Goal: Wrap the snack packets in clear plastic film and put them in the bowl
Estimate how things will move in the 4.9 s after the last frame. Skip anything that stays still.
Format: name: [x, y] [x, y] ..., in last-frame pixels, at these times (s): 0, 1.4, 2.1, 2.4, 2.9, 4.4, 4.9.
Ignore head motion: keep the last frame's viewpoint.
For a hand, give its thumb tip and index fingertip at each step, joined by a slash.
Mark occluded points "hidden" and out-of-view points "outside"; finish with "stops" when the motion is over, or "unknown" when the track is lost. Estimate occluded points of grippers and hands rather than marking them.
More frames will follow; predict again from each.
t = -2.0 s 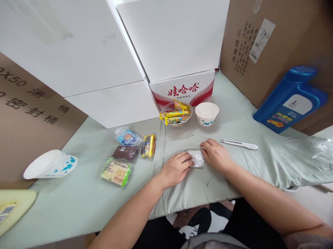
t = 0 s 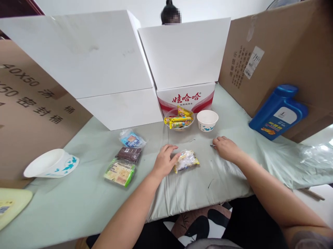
bunch of yellow snack bars: [186, 162] [194, 152] [192, 153] [192, 151] [183, 149] [177, 116] [177, 116]
clear plastic film sheet: [186, 160] [192, 152] [192, 166] [192, 167] [192, 167] [190, 171] [196, 174]
white utility knife: [215, 146] [230, 142] stops
left hand: [179, 153]/[179, 150] [169, 158]/[173, 158] [179, 165]/[181, 167] [178, 162]/[179, 145] [187, 176]/[188, 170] [181, 162]/[183, 152] [184, 167]/[184, 161]
right hand: [215, 146]/[214, 146] [213, 143]/[210, 143] [211, 164]/[207, 167] [204, 157]/[203, 149] [189, 158]/[181, 144] [191, 183]/[185, 165] [226, 206]/[212, 188]

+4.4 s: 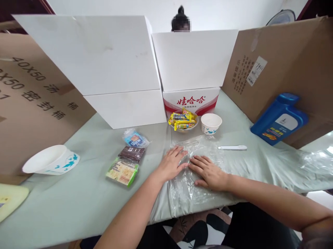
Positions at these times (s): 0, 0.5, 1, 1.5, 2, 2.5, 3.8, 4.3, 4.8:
clear plastic film sheet: [194, 173] [200, 176] [202, 174] [196, 170] [199, 163] [193, 164] [200, 164] [198, 165] [194, 165]
left hand: [185, 163]/[187, 153] [189, 169]/[188, 163] [185, 200]/[187, 200] [186, 166]/[181, 158] [183, 160]/[179, 161] [171, 153]/[168, 151] [188, 176]/[196, 174] [187, 162]/[188, 159] [176, 154]/[175, 156]
right hand: [194, 184]/[188, 166] [230, 209]/[215, 190] [233, 183]/[226, 184] [211, 158]/[207, 156] [218, 150]/[215, 147] [215, 153]/[211, 151] [227, 140]/[228, 140] [212, 159]/[211, 152] [214, 156]/[211, 152]

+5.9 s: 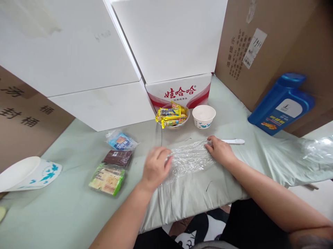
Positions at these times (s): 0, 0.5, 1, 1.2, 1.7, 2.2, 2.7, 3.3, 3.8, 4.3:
clear plastic film sheet: [188, 158] [190, 155] [191, 156] [191, 155] [187, 153] [186, 155] [187, 155] [188, 154] [197, 165] [199, 167]
right hand: [207, 145]/[207, 140] [216, 139]/[216, 140] [218, 152]/[213, 147] [216, 150]/[212, 146] [215, 157]/[212, 159] [213, 148]/[212, 151] [210, 147]/[212, 145] [215, 152]/[210, 151] [209, 174]/[207, 174] [193, 153]/[194, 148]

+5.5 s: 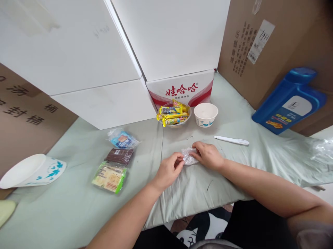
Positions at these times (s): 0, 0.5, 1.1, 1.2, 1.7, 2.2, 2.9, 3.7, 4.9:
clear plastic film sheet: [189, 156] [185, 151] [192, 129] [201, 108] hidden hidden hidden hidden hidden
blue snack packets: [123, 140] [123, 140] [123, 140] [123, 140] [121, 141] [148, 144] [177, 167] [182, 173] [185, 166]
clear plastic film sheet: [121, 137] [121, 137] [121, 137] [121, 137] [118, 138] [142, 141] [178, 160] [183, 169] [186, 163]
white utility knife: [232, 140] [232, 140] [232, 140] [232, 140] [232, 140] [221, 140] [207, 143] [196, 158] [233, 148]
left hand: [182, 162]/[184, 158] [186, 169]/[190, 158] [173, 156]/[175, 154] [162, 150]/[162, 145] [135, 150]/[135, 148] [162, 153]/[164, 153] [177, 158]/[176, 142] [180, 178]/[185, 166] [167, 153]/[168, 152]
right hand: [191, 153]/[192, 149] [189, 162]/[186, 156] [202, 131]/[192, 132] [206, 115]/[199, 113] [207, 120]/[206, 115] [219, 140]/[219, 135] [210, 144]/[206, 140] [198, 160]/[191, 157] [203, 152]/[198, 147]

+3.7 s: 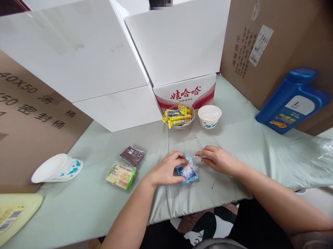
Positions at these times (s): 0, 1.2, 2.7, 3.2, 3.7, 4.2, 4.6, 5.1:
blue snack packets: [187, 171] [190, 164] [189, 162] [200, 137] [193, 103] [174, 112] stops
single blue snack packet: hidden hidden hidden hidden hidden hidden [195, 131] [190, 139]
clear plastic film sheet: [188, 167] [191, 162] [192, 184] [191, 177] [189, 175] stops
white utility knife: [200, 156] [235, 147] stops
left hand: [185, 176]/[190, 165] [173, 152]/[173, 151] [184, 173]/[184, 166] [182, 174]/[175, 151] stops
right hand: [202, 159]/[196, 156] [207, 152]/[202, 146] [189, 176]/[182, 153] [205, 141]/[197, 133] [195, 109]/[187, 102] [171, 117]/[172, 109] [178, 118]/[177, 110] [197, 141]/[193, 136]

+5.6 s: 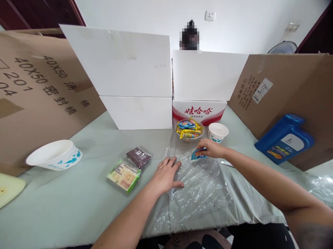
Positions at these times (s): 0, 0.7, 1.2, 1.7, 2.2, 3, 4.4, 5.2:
single blue snack packet: [198, 154] [194, 135] stops
clear plastic film sheet: [195, 188] [192, 184] [196, 181] [202, 183] [203, 175] [202, 169] [200, 165] [199, 165]
left hand: [183, 186]/[181, 162] [182, 183]/[179, 160] [183, 197]/[183, 188] [177, 212]/[181, 218] [184, 211]/[197, 176] [178, 168]/[177, 165] [189, 190]/[193, 174] [175, 170]/[177, 163]
right hand: [198, 153]/[196, 148] [200, 164]/[196, 152] [226, 221]/[213, 195] [238, 202]/[232, 202] [225, 162]/[222, 163] [221, 158]/[221, 163] [217, 162]/[215, 155] unknown

